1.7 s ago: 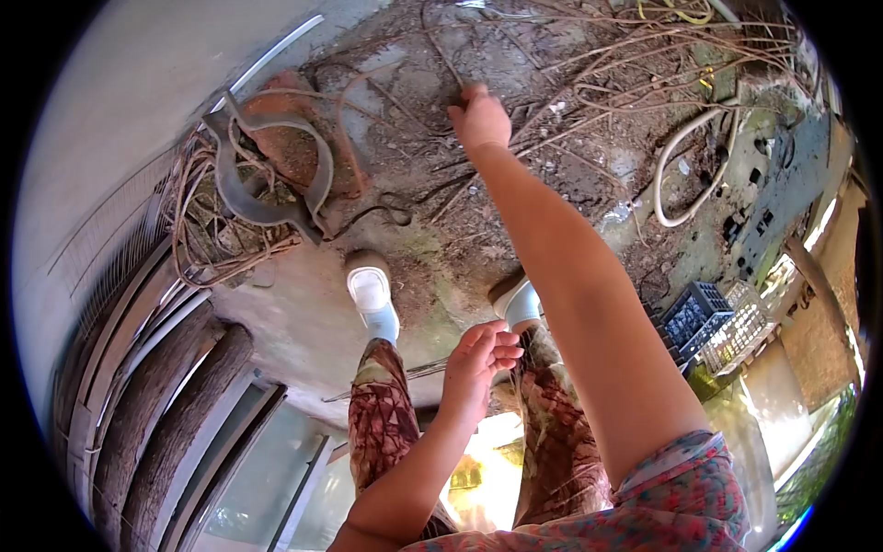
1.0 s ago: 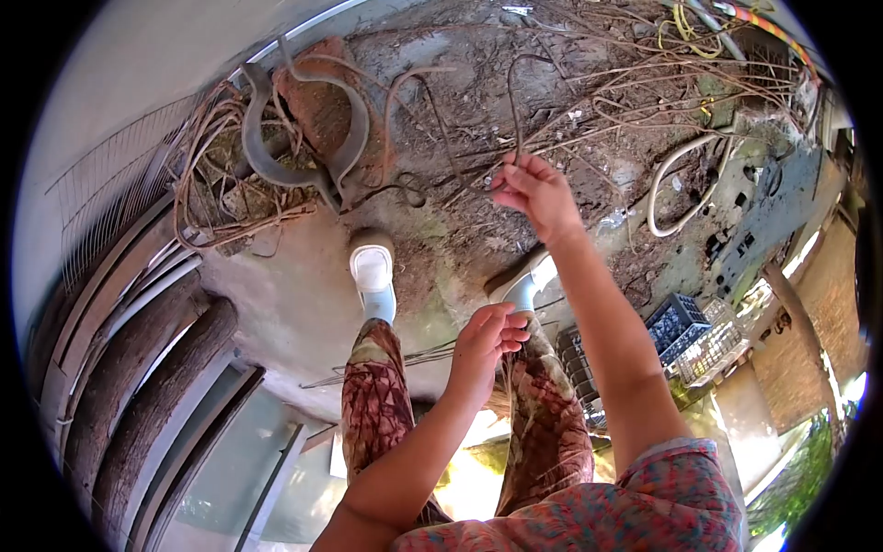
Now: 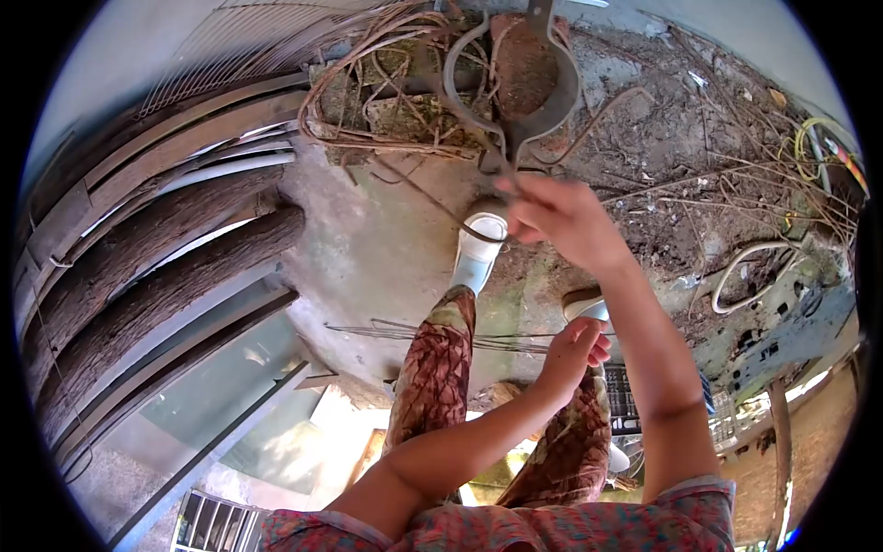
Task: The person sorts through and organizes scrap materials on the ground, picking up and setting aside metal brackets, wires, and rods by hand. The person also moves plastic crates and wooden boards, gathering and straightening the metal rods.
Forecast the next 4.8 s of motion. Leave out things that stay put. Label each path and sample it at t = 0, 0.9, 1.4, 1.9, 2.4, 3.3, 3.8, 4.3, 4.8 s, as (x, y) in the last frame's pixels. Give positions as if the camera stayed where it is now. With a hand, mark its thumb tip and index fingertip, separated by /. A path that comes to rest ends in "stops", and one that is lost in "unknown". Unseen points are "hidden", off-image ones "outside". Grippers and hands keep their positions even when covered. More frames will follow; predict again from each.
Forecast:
short hooked rusty rod: (462, 225) (396, 159) (421, 166) (421, 166) hidden hidden hidden hidden hidden
long straight rusty rod: (686, 179) (686, 179) (686, 179) (685, 198) (705, 185) (770, 263) (791, 280) (783, 269) (647, 429)
left hand: (595, 325)/(604, 332) (610, 424)/(604, 407) (603, 444)/(603, 427) (623, 421)/(626, 403) (632, 405)/(631, 394) (691, 363)/(685, 339) (683, 401)/(667, 400) (608, 392)/(581, 369) outside
right hand: (524, 210)/(511, 191) (332, 174)/(341, 170) (475, 218)/(474, 229) (665, 177)/(672, 187) (677, 191)/(679, 199) (768, 278)/(756, 271) (786, 287)/(782, 296) (788, 330)/(785, 324) (673, 457)/(672, 451)

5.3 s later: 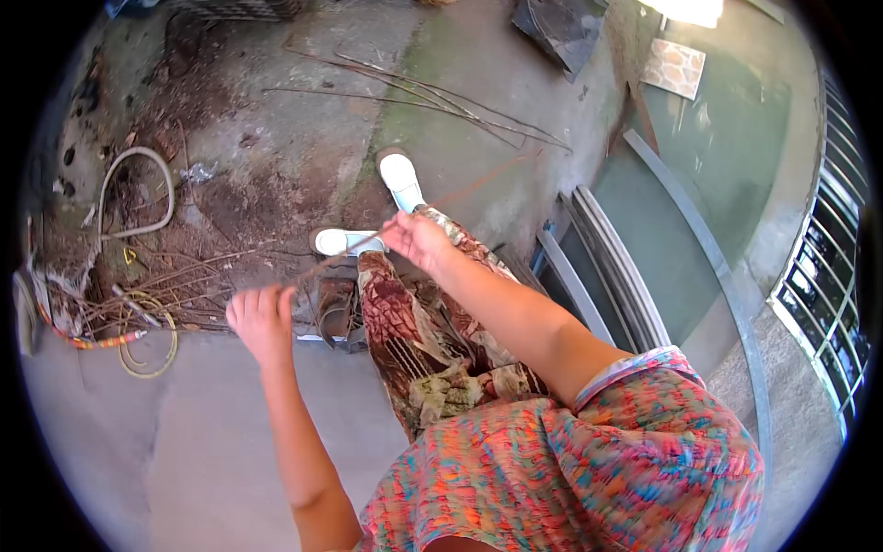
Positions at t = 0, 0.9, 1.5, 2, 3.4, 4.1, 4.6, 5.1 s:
long straight rusty rod: (407, 224) (407, 91) (407, 91) hidden hidden hidden hidden hidden
curved rusty rod: hidden hidden hidden hidden (172, 307) (176, 284) (185, 294) (194, 318)
bundle of long rusty rods: hidden hidden hidden hidden (169, 331) (159, 288) (166, 339) (169, 350)
left hand: (291, 290)/(277, 290) (380, 263)/(369, 257) (307, 340)/(308, 330) (238, 359)/(243, 350) (158, 303)/(156, 312) (155, 299)/(152, 296) (143, 310)/(137, 303) (143, 321)/(134, 328)
right hand: (400, 212)/(392, 220) (442, 121)/(437, 126) (277, 122)/(282, 123) (154, 195)/(159, 190) (152, 325)/(150, 308) (146, 284)/(148, 275) (153, 331)/(159, 326) (160, 340)/(164, 339)

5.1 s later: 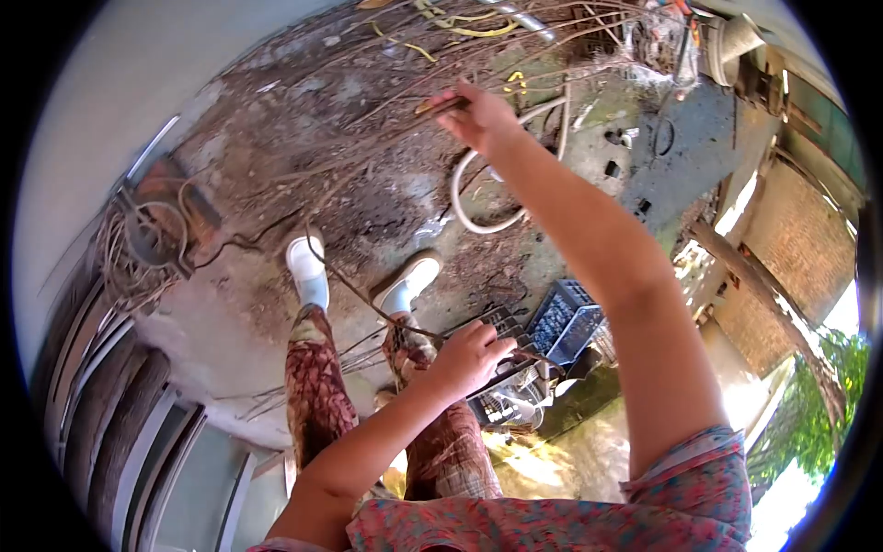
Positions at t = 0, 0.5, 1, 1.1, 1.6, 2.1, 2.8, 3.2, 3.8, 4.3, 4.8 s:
curved rusty rod: (414, 328) (370, 432) (312, 537) (313, 551) hidden outside hidden hidden hidden hidden hidden
bundle of long rusty rods: (441, 109) (470, 132) (513, 231) (524, 272) (622, 443) (563, 514) (431, 483) (374, 470) (335, 424) (344, 379) (344, 379)
left hand: (495, 359)/(511, 346) (448, 424)/(460, 409) outside/(314, 539) outside/(311, 551) unknown
right hand: (461, 80)/(450, 90) (513, 87)/(498, 99) (567, 185)/(536, 204) (567, 234)/(537, 254) (645, 443)/(623, 450) (575, 520)/(562, 518) (409, 514)/(407, 506) (356, 497)/(353, 489) (299, 451)/(302, 447) (280, 414)/(293, 407) (344, 455)/(344, 447)

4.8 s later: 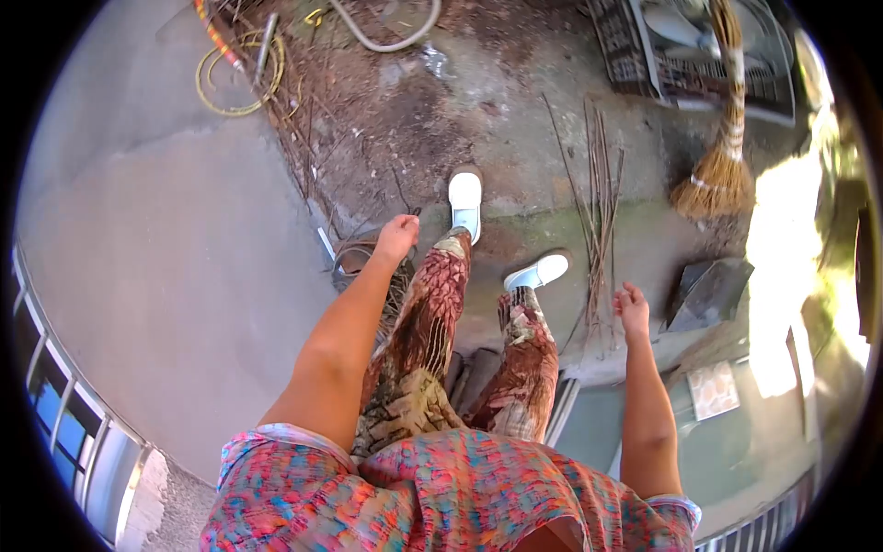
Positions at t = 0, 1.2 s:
left hand: (418, 220)/(418, 221) (197, 68)/(201, 81)
right hand: (620, 292)/(621, 284) outside

